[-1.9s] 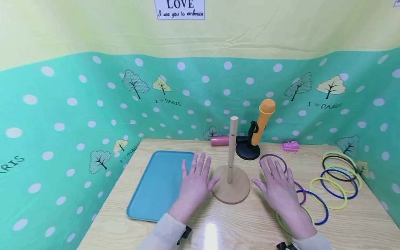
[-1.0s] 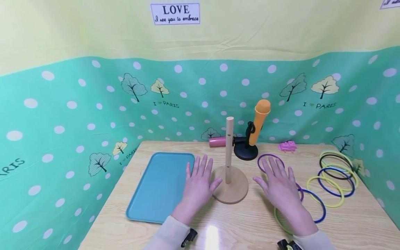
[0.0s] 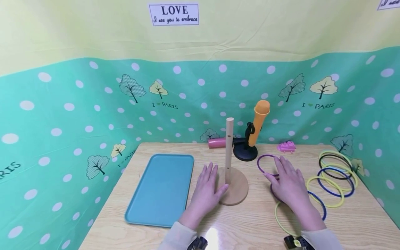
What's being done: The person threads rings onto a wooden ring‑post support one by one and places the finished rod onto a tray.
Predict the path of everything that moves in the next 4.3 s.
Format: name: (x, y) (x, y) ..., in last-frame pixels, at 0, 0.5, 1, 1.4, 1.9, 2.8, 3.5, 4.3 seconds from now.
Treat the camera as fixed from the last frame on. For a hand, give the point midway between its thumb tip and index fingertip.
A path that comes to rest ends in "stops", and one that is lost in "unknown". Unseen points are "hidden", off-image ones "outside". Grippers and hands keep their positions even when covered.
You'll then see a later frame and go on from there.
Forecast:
left hand: (220, 176) (221, 178) (222, 182) (223, 186) stops
right hand: (270, 166) (275, 165) (280, 163) (282, 163) (279, 169) (286, 169) (287, 173) (287, 167)

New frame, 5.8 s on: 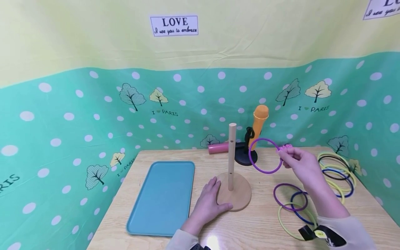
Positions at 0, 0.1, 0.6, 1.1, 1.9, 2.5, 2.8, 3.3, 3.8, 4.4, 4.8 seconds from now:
small purple ring: (266, 156) (265, 154) (262, 147) (257, 142) (241, 138) (237, 146) (237, 152) (235, 160) (235, 169) (236, 178) (236, 182)
right hand: (278, 152) (278, 151) (277, 144) (271, 138) (255, 133) (250, 143) (249, 149) (246, 158) (247, 167) (248, 175) (247, 178)

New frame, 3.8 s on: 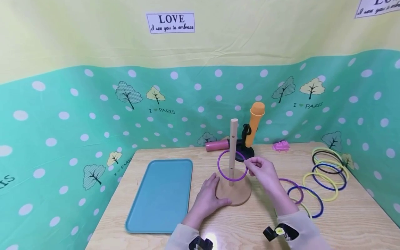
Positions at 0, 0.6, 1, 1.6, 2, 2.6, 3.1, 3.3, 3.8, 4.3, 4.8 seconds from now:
small purple ring: (233, 165) (234, 174) (233, 178) (233, 182) stops
right hand: (244, 163) (245, 171) (244, 175) (243, 179) (242, 179) (242, 179) (243, 178) (247, 175) (260, 165) (272, 161) (282, 163)

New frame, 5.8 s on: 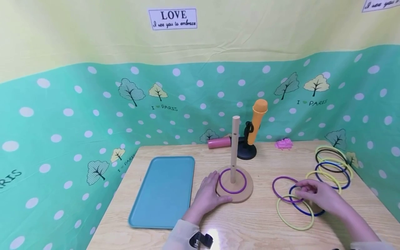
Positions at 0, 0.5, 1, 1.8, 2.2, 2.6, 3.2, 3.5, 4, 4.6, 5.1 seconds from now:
larger purple ring: (289, 190) (288, 187) (286, 182) (285, 169) (284, 169) (285, 169) (289, 164) (289, 161) (285, 160) (278, 153) (272, 149)
small yellow-green ring: (295, 212) (295, 212) (294, 210) (280, 192) stops
dark blue ring: (308, 200) (308, 200) (307, 199) (298, 190) stops
right hand: (296, 190) (292, 198) (289, 196) (282, 181) (282, 180) (283, 178) (292, 164) (295, 158) (296, 153) (293, 145) (288, 139)

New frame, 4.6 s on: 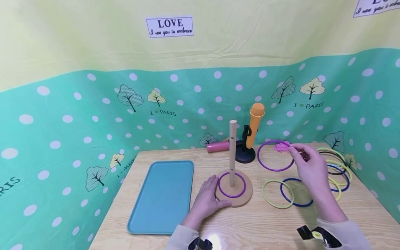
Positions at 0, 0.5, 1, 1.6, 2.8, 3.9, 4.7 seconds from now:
larger purple ring: (276, 156) (269, 151) (260, 146) (248, 141) (235, 140) (236, 160) (235, 173)
right hand: (290, 147) (285, 142) (277, 136) (264, 130) (249, 133) (248, 154) (245, 166)

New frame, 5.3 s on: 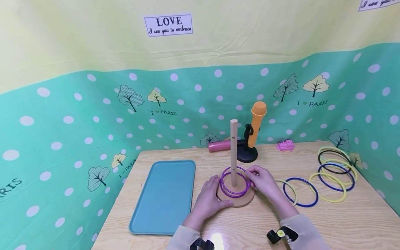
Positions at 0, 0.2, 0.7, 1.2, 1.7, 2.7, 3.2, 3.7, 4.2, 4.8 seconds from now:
right hand: (244, 174) (244, 176) (243, 177) (243, 178) (242, 180) (247, 178) (263, 174) (278, 173) (287, 179) (288, 184)

